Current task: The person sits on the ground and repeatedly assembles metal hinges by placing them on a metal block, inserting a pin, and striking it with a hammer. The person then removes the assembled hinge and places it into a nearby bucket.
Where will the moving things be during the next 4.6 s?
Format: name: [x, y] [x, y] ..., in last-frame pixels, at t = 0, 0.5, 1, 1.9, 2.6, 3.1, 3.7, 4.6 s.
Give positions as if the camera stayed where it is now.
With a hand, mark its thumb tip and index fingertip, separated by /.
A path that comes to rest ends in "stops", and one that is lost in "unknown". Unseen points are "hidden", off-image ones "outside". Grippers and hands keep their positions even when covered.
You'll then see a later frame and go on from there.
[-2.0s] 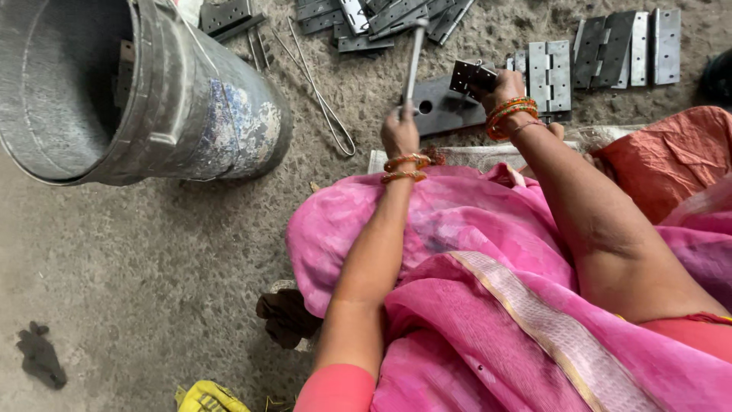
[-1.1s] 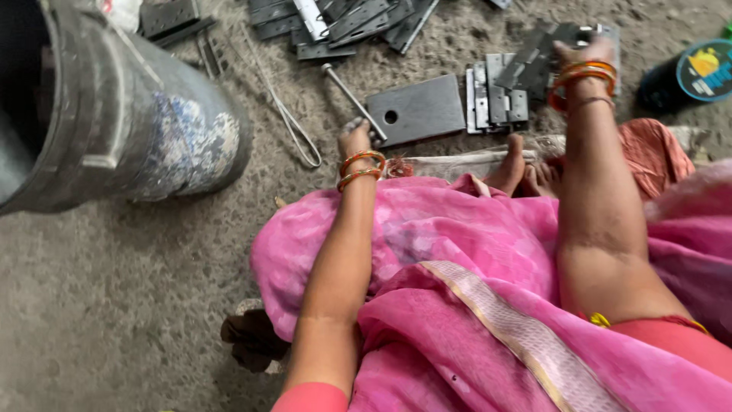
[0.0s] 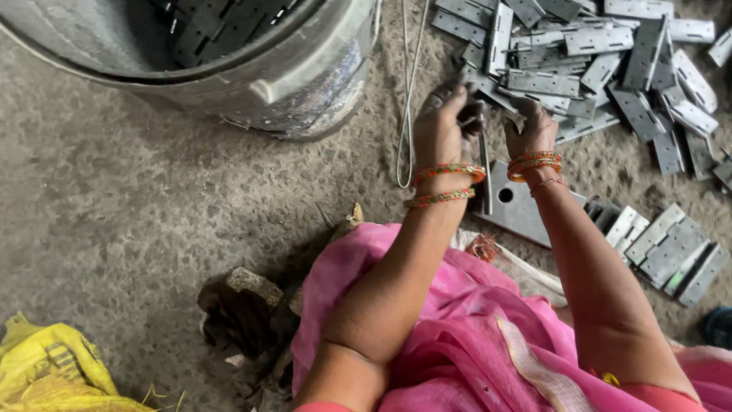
steel butt hinge: [500, 39] [500, 39] [496, 22] hidden [593, 206] [603, 144] [545, 194] [605, 208]
left hand: [459, 88]/[466, 87] [505, 90]/[476, 60] [527, 96]/[525, 95] [512, 73]/[506, 72] [550, 196]/[548, 183] [542, 134]/[534, 105] [512, 196]/[505, 182] [553, 192]/[534, 189]
right hand: [506, 117]/[516, 101] [463, 96]/[477, 61] [482, 53]/[498, 46] [517, 82]/[512, 71] [634, 178]/[590, 175] [566, 195]/[559, 188] [545, 195]/[533, 195] [576, 191]/[573, 180]

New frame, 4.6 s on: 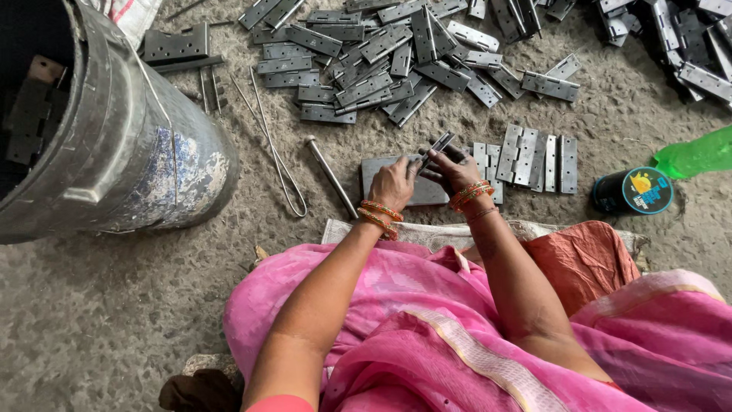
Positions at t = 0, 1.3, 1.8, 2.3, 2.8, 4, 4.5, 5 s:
long steel bolt used as a hammer: [333, 177] [333, 177] [329, 169] [332, 171] [332, 167] [375, 138] [419, 180] [389, 169]
steel butt hinge: [435, 152] [451, 165] [414, 166] [414, 166] [413, 165] [409, 168] [411, 168] [414, 172]
left hand: [419, 160]/[409, 166] [433, 183]/[441, 178] [334, 184]/[328, 185] [346, 192]/[330, 180] [331, 155]/[343, 171] [352, 138]/[357, 132] [404, 184]/[395, 173] [368, 184]/[358, 166]
right hand: [435, 150]/[433, 143] [462, 163]/[460, 157] [409, 167]/[406, 150] [408, 164]/[401, 146] [403, 159]/[398, 144] [401, 164]/[396, 153] [403, 165]/[400, 157] [404, 167]/[402, 156]

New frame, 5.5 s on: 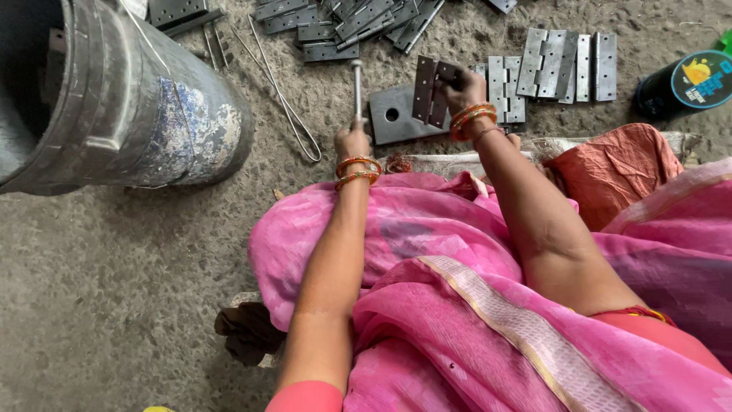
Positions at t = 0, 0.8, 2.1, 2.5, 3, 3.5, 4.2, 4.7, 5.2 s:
steel butt hinge: [435, 92] [550, 65] stops
steel butt hinge: hidden hidden [374, 26] [375, 29] [376, 50] [424, 88] [397, 98] [397, 95] [377, 64]
left hand: [358, 107]/[368, 114] [367, 93]/[360, 92] [302, 54]/[301, 45] [307, 50]/[310, 44] [319, 49]/[319, 43] [405, 98]/[412, 67] [405, 92]/[407, 106] [397, 111]/[386, 99] [388, 92]/[372, 86]
right hand: [431, 78]/[433, 59] [552, 21]/[564, 7] [385, 44]/[365, 9] [378, 47]/[365, 14] [361, 50]/[375, 22] [417, 99]/[415, 85] [446, 79]/[443, 86] [438, 93]/[436, 101] [436, 97]/[442, 98]

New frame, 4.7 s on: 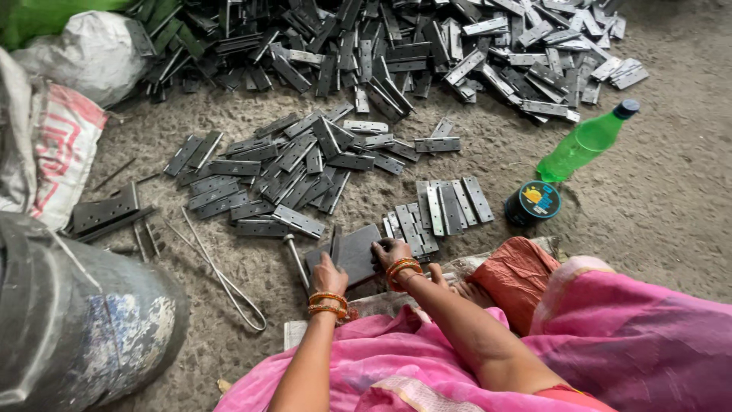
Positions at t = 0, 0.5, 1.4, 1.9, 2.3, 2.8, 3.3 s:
long steel bolt used as a hammer: [300, 267] [300, 267] [300, 267] [300, 267] [300, 267] [300, 267] [291, 255]
steel butt hinge: [335, 246] [313, 226] [357, 247] [369, 226] [373, 216] [367, 221] [363, 216]
left hand: [338, 259]/[326, 251] [327, 246]/[312, 243] [356, 266]/[347, 257] [361, 244]/[356, 241] [352, 245]/[350, 234] [350, 236]/[354, 226] [320, 237]/[315, 234]
right hand: [369, 239]/[368, 245] [368, 242]/[373, 241] [362, 224]/[360, 237] [369, 219]/[367, 216] [371, 215]/[363, 205] [380, 216]/[376, 211] [369, 214]/[366, 207]

